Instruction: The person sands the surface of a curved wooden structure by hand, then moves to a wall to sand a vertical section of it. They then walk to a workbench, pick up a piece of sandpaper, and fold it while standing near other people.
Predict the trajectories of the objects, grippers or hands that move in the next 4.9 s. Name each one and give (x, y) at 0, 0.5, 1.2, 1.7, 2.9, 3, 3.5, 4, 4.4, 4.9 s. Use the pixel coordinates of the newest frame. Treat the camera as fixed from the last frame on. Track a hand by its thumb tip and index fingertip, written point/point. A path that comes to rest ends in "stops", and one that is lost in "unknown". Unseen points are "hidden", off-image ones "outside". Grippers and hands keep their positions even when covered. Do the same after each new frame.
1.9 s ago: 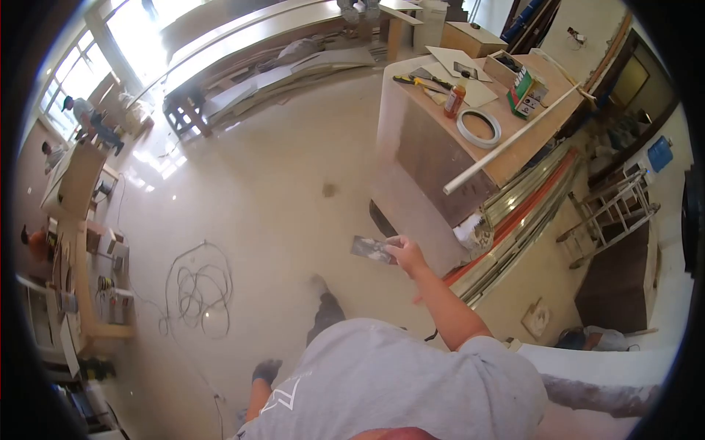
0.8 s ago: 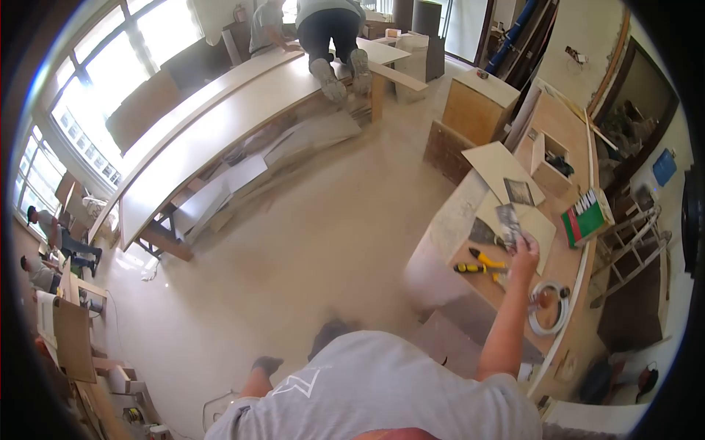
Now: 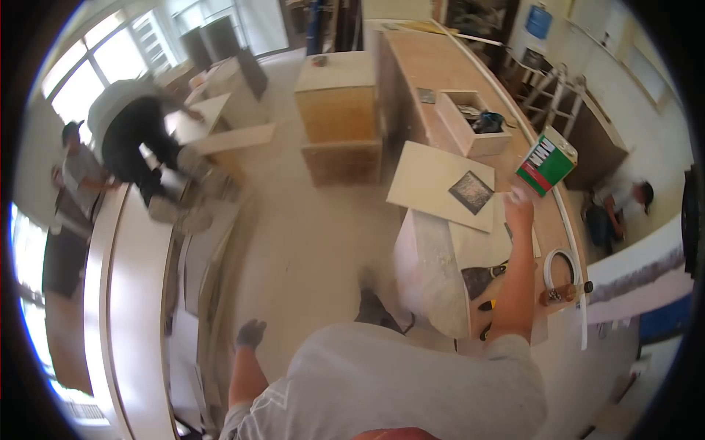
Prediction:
worn grey sandpaper piece: (517, 191) (468, 106) (468, 105) (467, 107) hidden hidden hidden hidden hidden hidden
bunch of grey and blue work gloves: (488, 121) (488, 121) (488, 121) (488, 121) (475, 115) (472, 111) (472, 111) (471, 105) (477, 115) (477, 115)
left hand: (265, 325)/(256, 322) (266, 283)/(267, 283) (276, 258)/(269, 260) (278, 257)/(271, 259) (282, 263)/(276, 262) (284, 261)/(277, 260) (282, 261)/(275, 260) (279, 269)/(272, 267) (283, 267)/(276, 268) (287, 259)/(277, 261)
right hand: (504, 197)/(514, 190) (478, 121)/(479, 115) (481, 120)/(488, 118) (470, 115)/(479, 111) (483, 123)/(485, 118) (482, 122)/(486, 125) (478, 133)/(479, 121) (488, 120)/(484, 105) (487, 125)/(490, 118) (495, 115)/(497, 114)

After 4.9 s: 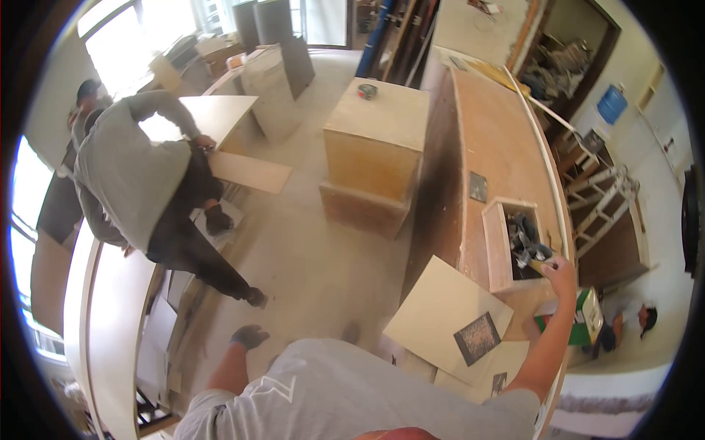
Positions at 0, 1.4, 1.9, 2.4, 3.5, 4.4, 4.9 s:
yellow sandpaper sheet: (540, 265) (194, 419) (200, 414) (227, 367) (289, 201) (333, 137) (334, 133)
left hand: (267, 335)/(258, 328) outside (205, 415)/(203, 404) (224, 379)/(224, 369) (267, 209)/(273, 198) (337, 138)/(328, 120) (338, 128)/(327, 112)
right hand: (545, 268)/(548, 264) (195, 415)/(189, 407) (206, 408)/(201, 400) (238, 364)/(236, 351) (357, 223)/(364, 212) (399, 154)/(403, 129) (391, 150)/(398, 127)

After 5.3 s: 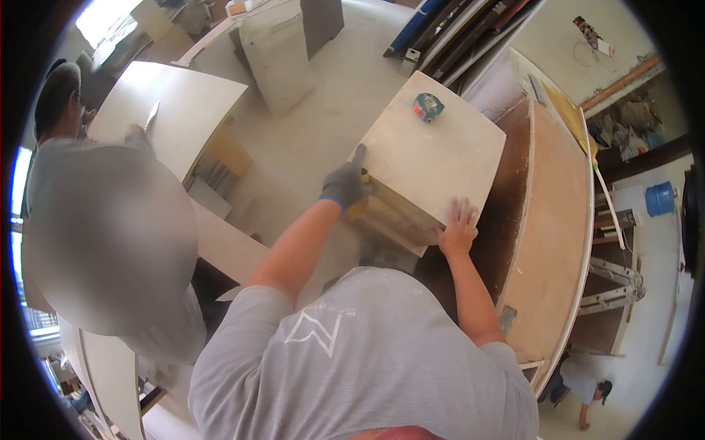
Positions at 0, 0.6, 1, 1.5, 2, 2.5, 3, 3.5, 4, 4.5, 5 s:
yellow sandpaper sheet: (359, 196) (370, 163) (324, 111) (320, 49) (328, 37) outside outside outside outside hidden hidden
left hand: (372, 188)/(361, 147) (383, 151)/(381, 123) (312, 102)/(311, 96) (307, 46)/(308, 47) (320, 32)/(320, 34) outside outside outside outside outside outside
right hand: (432, 228)/(455, 200) (451, 197)/(470, 167) (445, 153)/(470, 144) (449, 146)/(473, 147) (483, 60)/(483, 62) (404, 3)/(407, 6) outside outside outside outside outside

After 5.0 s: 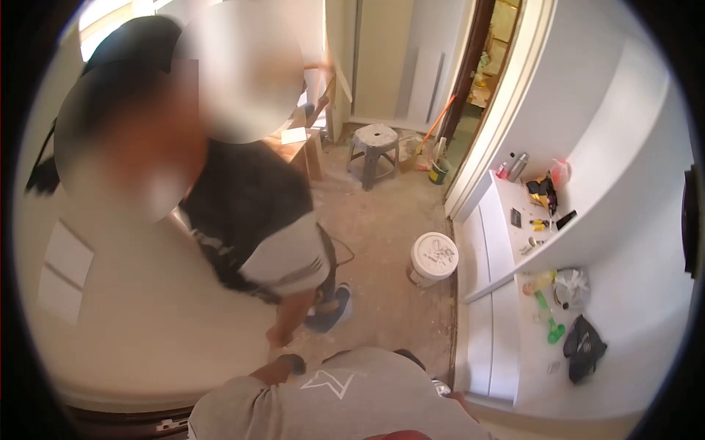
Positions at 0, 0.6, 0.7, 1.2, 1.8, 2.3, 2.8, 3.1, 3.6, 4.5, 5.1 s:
yellow sandpaper sheet: hidden hidden hidden hidden hidden (341, 166) (341, 155) (344, 155) (340, 153) stops
left hand: (309, 369)/(304, 363) (350, 302)/(345, 304) (351, 286)/(346, 290) (320, 223)/(317, 226) (319, 175)/(315, 179) (337, 163)/(333, 167) (337, 152)/(334, 158) stops
right hand: (437, 395)/(439, 397) (465, 235)/(467, 238) (459, 208)/(459, 210) (429, 199)/(432, 200) (402, 150)/(405, 152) (397, 122)/(399, 124) (397, 126)/(399, 128) stops

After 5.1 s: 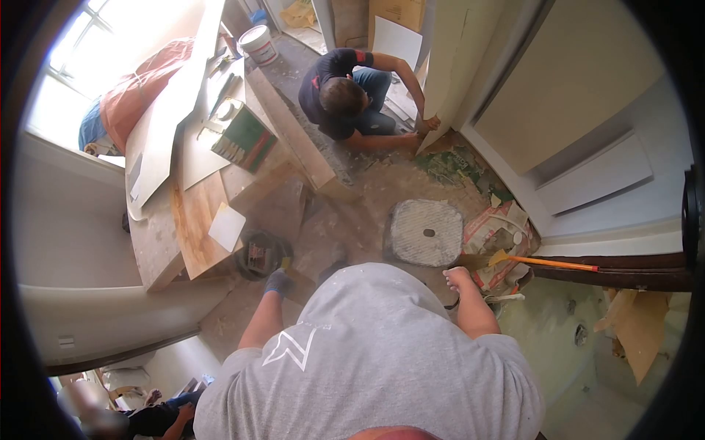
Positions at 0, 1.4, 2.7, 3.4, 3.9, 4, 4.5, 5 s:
yellow sandpaper sheet: (289, 269) hidden (280, 311) (273, 338) (274, 345) (273, 344) (277, 341) (281, 350)
left hand: (291, 280)/(287, 276) (293, 285)/(287, 278) (276, 311)/(272, 305) (268, 334)/(266, 331) (266, 341)/(264, 337) (265, 341)/(263, 337) (276, 339)/(273, 335) (278, 347)/(275, 343)
right hand: (441, 274)/(444, 277) (444, 270)/(446, 275) (421, 275)/(426, 280) (401, 288)/(408, 293) (404, 303)/(412, 309) (404, 303)/(414, 308) (399, 274)/(409, 278) (411, 274)/(422, 277)

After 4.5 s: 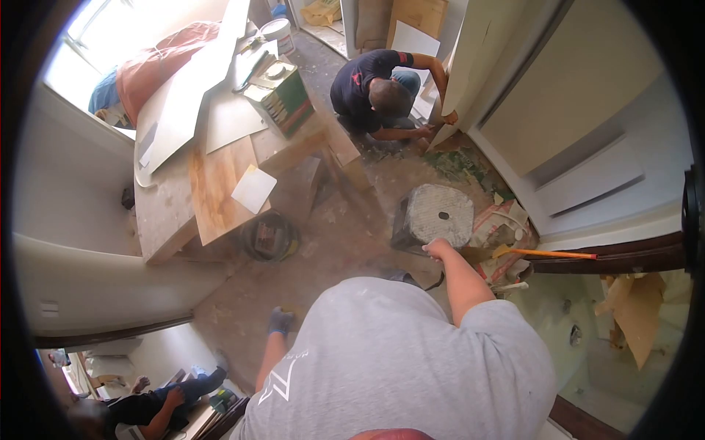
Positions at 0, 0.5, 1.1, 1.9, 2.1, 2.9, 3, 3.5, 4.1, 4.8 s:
yellow sandpaper sheet: (292, 317) (297, 325) (310, 321) (319, 324) (321, 340) (376, 387) (369, 392) (301, 399) (242, 415) outside
left hand: (291, 313)/(287, 311) (295, 321)/(290, 318) (310, 323)/(304, 322) (320, 323)/(313, 323) (315, 343)/(312, 341) (371, 393)/(373, 392) (367, 397)/(368, 396) (301, 408)/(303, 408) (240, 423)/(243, 423) outside
right hand: (421, 248)/(429, 253) (431, 249)/(441, 253) (430, 237)/(433, 237) (435, 229)/(439, 229) (431, 232)/(434, 233) (301, 261)/(299, 257) (284, 275)/(285, 272) (256, 275)/(258, 271) (215, 297)/(215, 293) (194, 378)/(197, 371)

